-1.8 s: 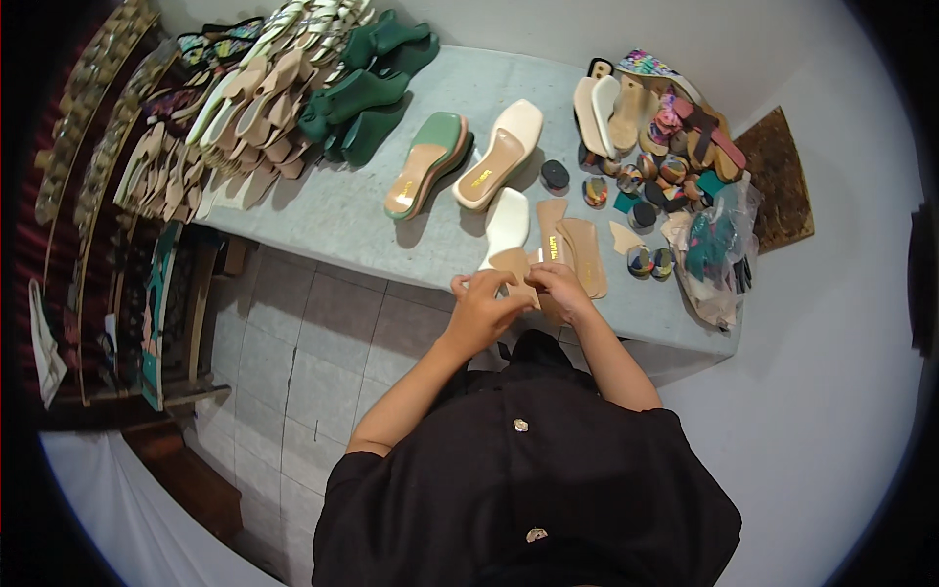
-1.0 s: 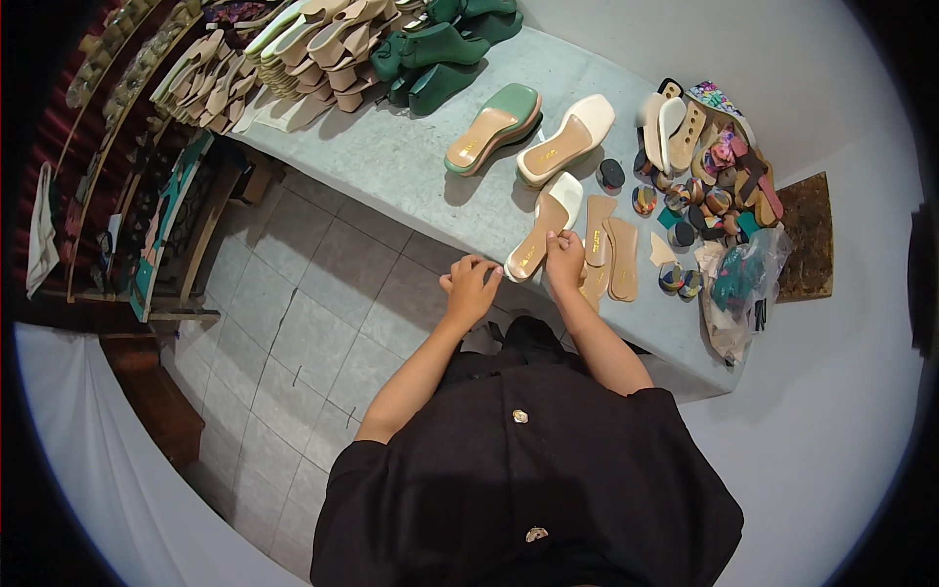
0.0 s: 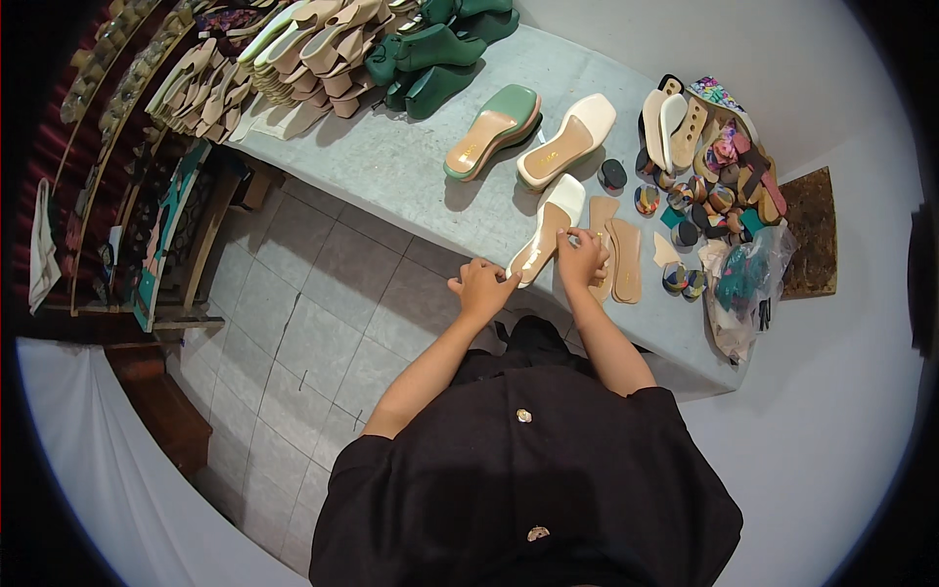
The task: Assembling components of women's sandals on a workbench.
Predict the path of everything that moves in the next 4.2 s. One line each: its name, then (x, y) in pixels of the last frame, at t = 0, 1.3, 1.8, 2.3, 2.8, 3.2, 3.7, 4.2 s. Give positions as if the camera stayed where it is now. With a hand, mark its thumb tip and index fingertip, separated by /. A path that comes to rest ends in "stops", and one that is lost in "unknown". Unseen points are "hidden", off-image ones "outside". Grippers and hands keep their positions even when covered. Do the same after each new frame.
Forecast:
white square-toe sandal sole: (546, 227) (556, 220) (570, 237) (578, 132) (577, 133) (570, 137) stops
tan insole with gold logo: (541, 244) (550, 233) (559, 251) (568, 142) stops
white square-toe sandal sole: (671, 132) (671, 132) (671, 132) (671, 132) (671, 132) (671, 127) (683, 153) (700, 158)
left hand: (519, 279)/(502, 283) (533, 288)/(528, 255) (536, 290)/(537, 250) (547, 178)/(549, 139) (551, 180)/(547, 136) (507, 198)/(499, 175) (547, 246)/(535, 213) (583, 268)/(584, 231)
right hand: (558, 236)/(564, 237) (548, 239)/(573, 213) (611, 262)/(648, 244) (626, 265)/(659, 248) (641, 239)/(672, 220) (654, 165)/(667, 167) (683, 200)/(681, 197) (700, 197)/(698, 197)

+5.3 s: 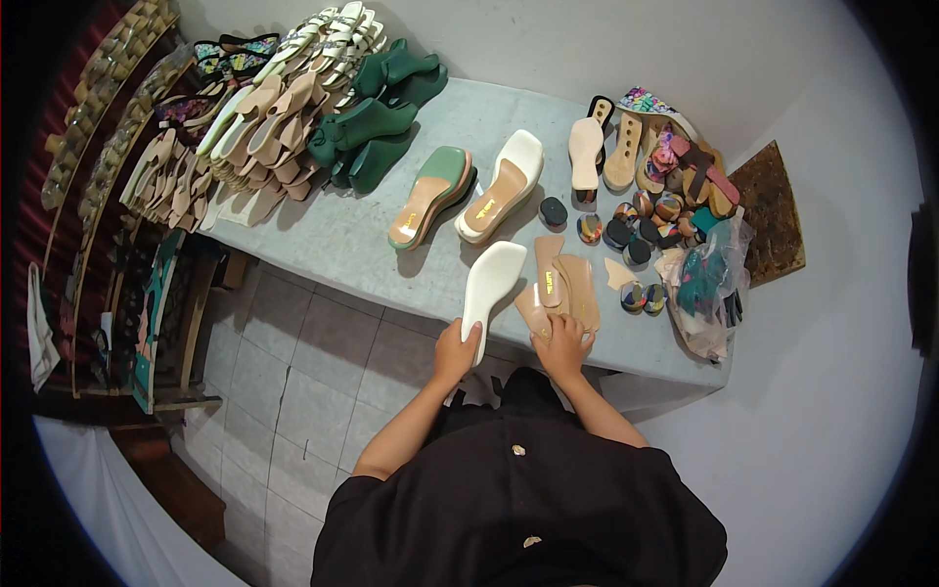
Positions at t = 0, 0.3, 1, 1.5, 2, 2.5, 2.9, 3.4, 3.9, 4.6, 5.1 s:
white square-toe sandal sole: (489, 293) (490, 290) (500, 275) (500, 282) (500, 282) (500, 282) (500, 282) (503, 277) (503, 276) (501, 277) (511, 284)
tan insole with gold logo: (547, 271) (550, 273) (553, 259) (518, 277) (503, 304) (496, 298) (493, 299) (495, 298) (494, 298) (493, 297) (506, 298)
left hand: (480, 326)/(472, 331) (483, 327)/(472, 323) (506, 324)/(503, 300) (477, 315)/(475, 312) (487, 326)/(479, 326) (489, 334)/(478, 337) (484, 339)/(476, 340) (487, 339)/(488, 310) (488, 342)/(499, 317) (489, 339)/(493, 314) (500, 336)/(481, 295)
right hand: (537, 338)/(550, 320) (546, 311)/(564, 296) (562, 282)/(561, 277) (515, 292)/(514, 292) (505, 299)/(507, 304) (504, 291)/(513, 288) (503, 295)/(511, 294) (502, 296)/(497, 271) (497, 301)/(492, 275) (501, 290)/(503, 258) (539, 283)/(556, 256)

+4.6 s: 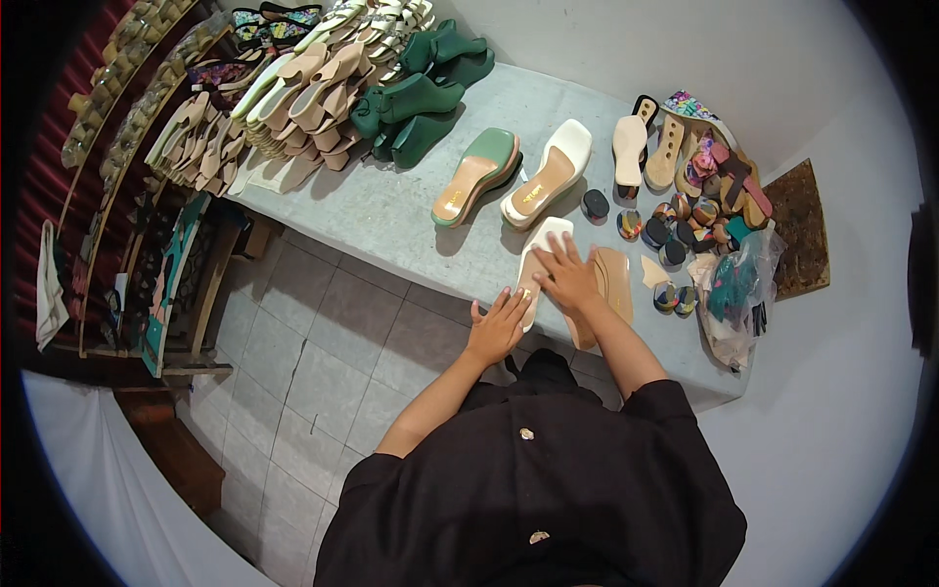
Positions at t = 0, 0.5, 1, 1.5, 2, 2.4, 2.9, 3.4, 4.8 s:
white square-toe sandal sole: (538, 264) (549, 272) (473, 175) stops
tan insole with gold logo: (530, 283) (542, 285) (464, 188) stops
cream square-toe sandal sole: (628, 150) (628, 150) (628, 150) (628, 150) (628, 150) (624, 151) (639, 159) (567, 256) (546, 277)
tan insole with gold logo: (574, 309) (574, 309) (574, 309) (574, 309) (574, 309) (574, 309) (574, 309) (575, 320) (542, 295)
left hand: (521, 326)/(527, 301) (532, 323)/(518, 280) (458, 231)/(433, 186) (460, 219)/(441, 176) (496, 238)/(467, 202) (526, 281)/(509, 254) (580, 275)/(569, 235) (565, 309)/(543, 262) (527, 319)/(518, 324)
right hand: (537, 278)/(541, 246) (576, 273)/(594, 248) (601, 279)/(619, 259) (615, 287)/(631, 272) (615, 248)/(625, 239) (621, 184)/(627, 196) (627, 231)/(621, 232) (570, 318)/(566, 313) (549, 283)/(553, 278)

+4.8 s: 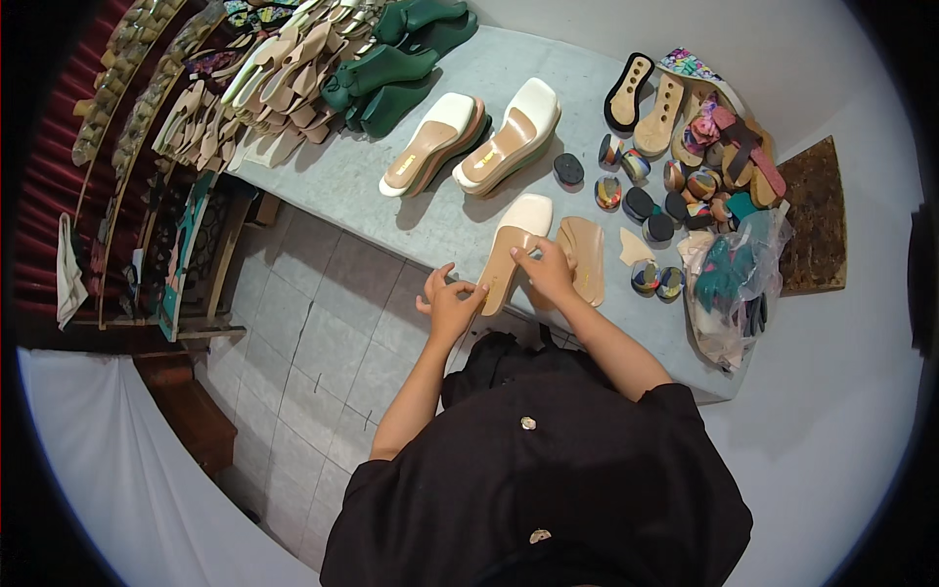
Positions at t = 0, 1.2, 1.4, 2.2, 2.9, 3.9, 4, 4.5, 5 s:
cream square-toe sandal sole: (512, 247) (514, 238) (515, 237) (440, 138) (438, 133) (441, 153) stops
tan insole with gold logo: (505, 266) (506, 257) (507, 256) (429, 167) (430, 147) (439, 161) (439, 162) (435, 172) (438, 175)
left hand: (487, 290)/(479, 295) (515, 305)/(513, 269) (509, 308)/(504, 274) (427, 225)/(440, 202) (416, 203)/(428, 174) (408, 179)/(409, 174) (402, 185)/(404, 180) (404, 189)/(408, 183) (409, 192)/(409, 177)
right hand: (513, 254)/(521, 248) (517, 259)/(505, 237) (512, 259)/(506, 232) (538, 223)/(558, 187) (527, 194)/(552, 173) (423, 191)/(437, 190) (426, 191)/(438, 196) (425, 202)/(429, 210) (430, 189)/(464, 180)

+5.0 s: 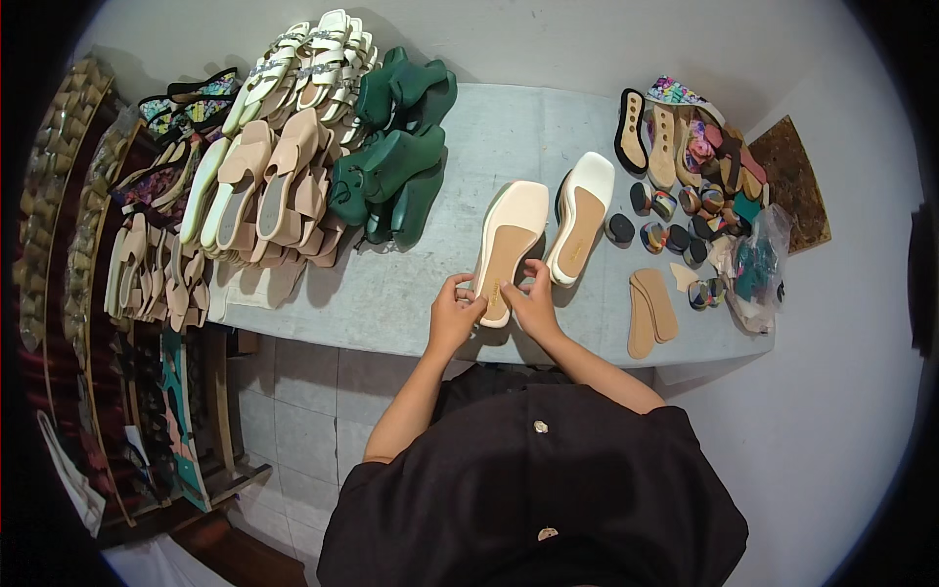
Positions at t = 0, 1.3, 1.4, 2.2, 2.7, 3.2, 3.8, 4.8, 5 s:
cream square-toe sandal sole: (508, 249) (502, 247) (494, 249) (484, 171) (483, 120) (476, 118) (468, 105) (471, 94) (471, 94)
tan insole with gold logo: (503, 270) (495, 266) (489, 269) (479, 192) (481, 133) (473, 132) (465, 117) (469, 103) (469, 103)
left hand: (484, 298)/(472, 280) (475, 298)/(469, 271) (472, 270)/(460, 243) (478, 177)/(479, 172) (474, 116)/(481, 122) (468, 115)/(473, 117) (469, 88)/(437, 84) (563, 230)/(572, 242) (565, 236)/(570, 247)
right hand: (502, 287)/(527, 265) (500, 227)/(506, 240) (502, 227)/(502, 240) (474, 166)/(479, 168) (470, 115)/(463, 121) (466, 109)/(471, 106) (481, 83)/(510, 76) (591, 244)/(571, 247) (586, 240)/(564, 242)

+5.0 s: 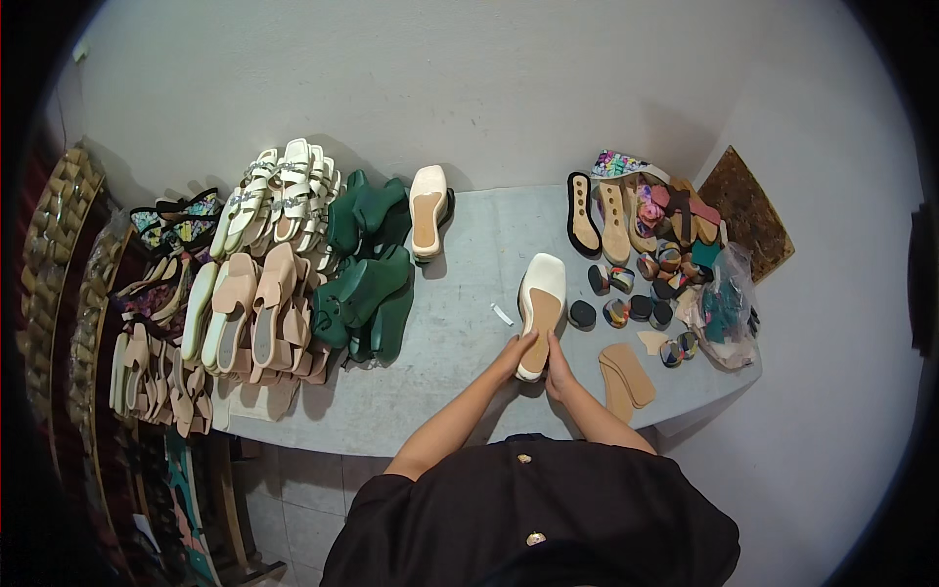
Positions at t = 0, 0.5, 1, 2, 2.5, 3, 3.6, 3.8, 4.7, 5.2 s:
white square-toe sandal sole: (540, 314) (539, 313) (517, 249) (468, 201) stops
tan insole with gold logo: (540, 327) (539, 324) (517, 256) (469, 210) stops
tan insole: (631, 374) (631, 374) (631, 374) (631, 374) (631, 374) (631, 374) (618, 372) (623, 374) (593, 374) (583, 391)
tan insole: (616, 395) (616, 395) (616, 395) (616, 395) (616, 395) (616, 395) (607, 397) (612, 397) (646, 374) (646, 374)
left hand: (531, 331)/(540, 338) (540, 338)/(540, 338) (518, 279)/(513, 274) (453, 245)/(462, 246) (479, 316)/(478, 308) (530, 376)/(531, 365) (600, 409)/(594, 381) (609, 403)/(596, 370) (589, 365)/(595, 355) (561, 379)/(554, 370)
right hand: (551, 332)/(533, 336) (545, 337)/(535, 342) (526, 281)/(516, 286) (468, 225)/(489, 226) (516, 291)/(519, 267) (635, 363)/(645, 339) (622, 391)/(638, 381) (631, 386)/(639, 381) (601, 407)/(609, 363) (604, 409)/(603, 390)

